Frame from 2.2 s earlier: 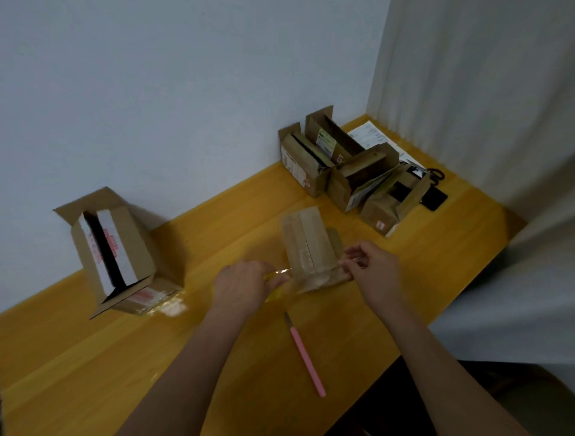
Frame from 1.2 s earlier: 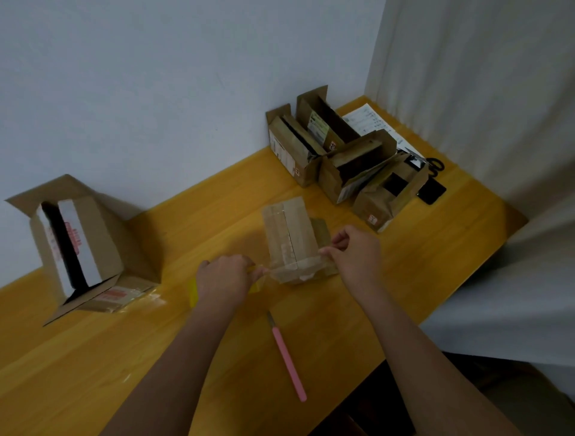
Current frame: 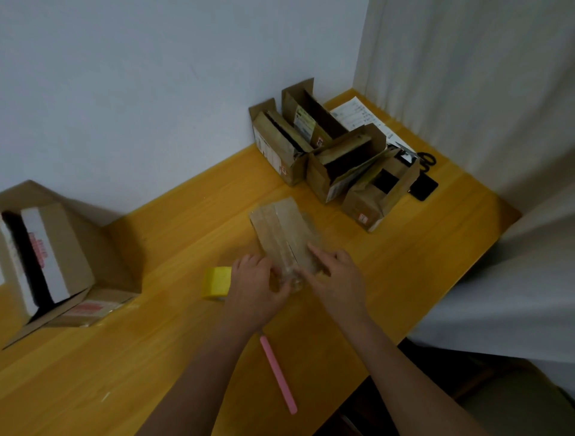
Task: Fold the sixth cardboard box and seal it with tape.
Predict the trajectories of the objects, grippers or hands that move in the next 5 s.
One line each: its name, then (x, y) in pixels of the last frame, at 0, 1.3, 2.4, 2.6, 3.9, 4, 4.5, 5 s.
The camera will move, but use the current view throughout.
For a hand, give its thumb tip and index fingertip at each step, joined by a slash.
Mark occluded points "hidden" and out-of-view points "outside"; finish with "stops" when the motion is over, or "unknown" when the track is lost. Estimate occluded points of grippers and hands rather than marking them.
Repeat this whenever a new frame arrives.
small brown cardboard box: (287, 241) (277, 238) (279, 248) (279, 248) (289, 228) stops
yellow roll of packing tape: (229, 282) (215, 318) (206, 331) (206, 328) (150, 349) (155, 355) (148, 372) (76, 408)
pink craft knife: (277, 370) (277, 370) (274, 349) (273, 335) (250, 365) stops
left hand: (286, 278)/(277, 274) (237, 284)/(242, 286) (235, 281)/(235, 301) (233, 281)/(235, 298) (186, 311)/(188, 317) (192, 313)/(192, 320) (178, 393)/(158, 307) (128, 401)/(134, 346)
right hand: (297, 265)/(311, 241) (275, 281)/(283, 257) (258, 320)/(258, 308) (257, 310)/(259, 305) (281, 298)/(265, 268) (260, 301)/(251, 276) (197, 333)/(203, 344) (182, 349)/(188, 371)

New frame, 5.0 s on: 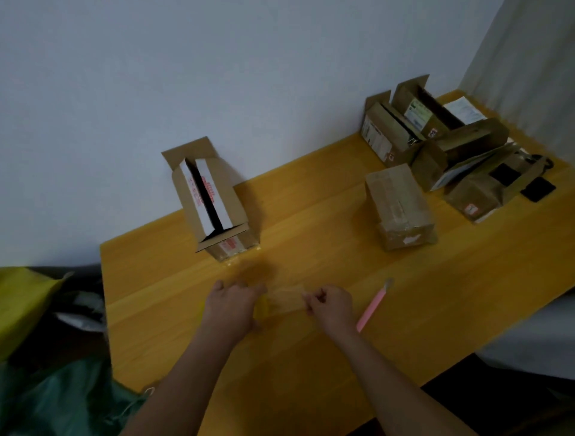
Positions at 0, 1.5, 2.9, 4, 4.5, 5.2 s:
small brown cardboard box: (400, 207) (405, 201) (399, 206) (399, 205) (397, 205) (365, 212)
left hand: (265, 319)/(268, 278) (409, 209)/(407, 217) (375, 231)/(388, 230) (393, 234)/(391, 224) (380, 183)/(378, 201) (337, 180)/(341, 204)
right hand: (303, 291)/(310, 308) (418, 210)/(431, 204) (447, 233)/(431, 207) (426, 231)/(428, 209) (424, 227)/(426, 205) (400, 197)/(391, 211)

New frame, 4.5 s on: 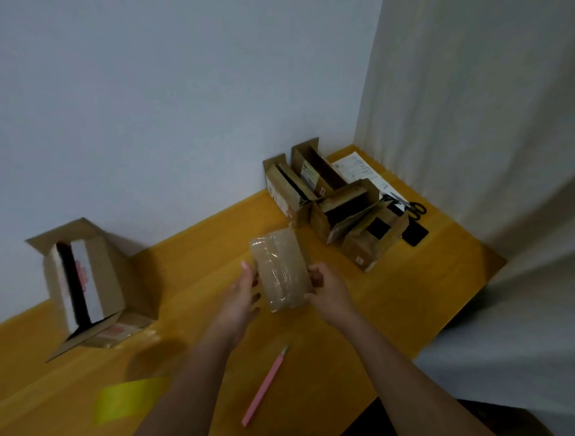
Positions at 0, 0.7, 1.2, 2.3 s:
small brown cardboard box: (281, 270) (244, 284) (258, 259) (174, 232)
left hand: (247, 261)/(260, 270) (200, 265)/(222, 279) (213, 260)/(229, 273) (155, 254)/(141, 242)
right hand: (301, 294)/(303, 270) (269, 271)/(269, 281) (279, 279)/(275, 272) (203, 240)/(203, 228)

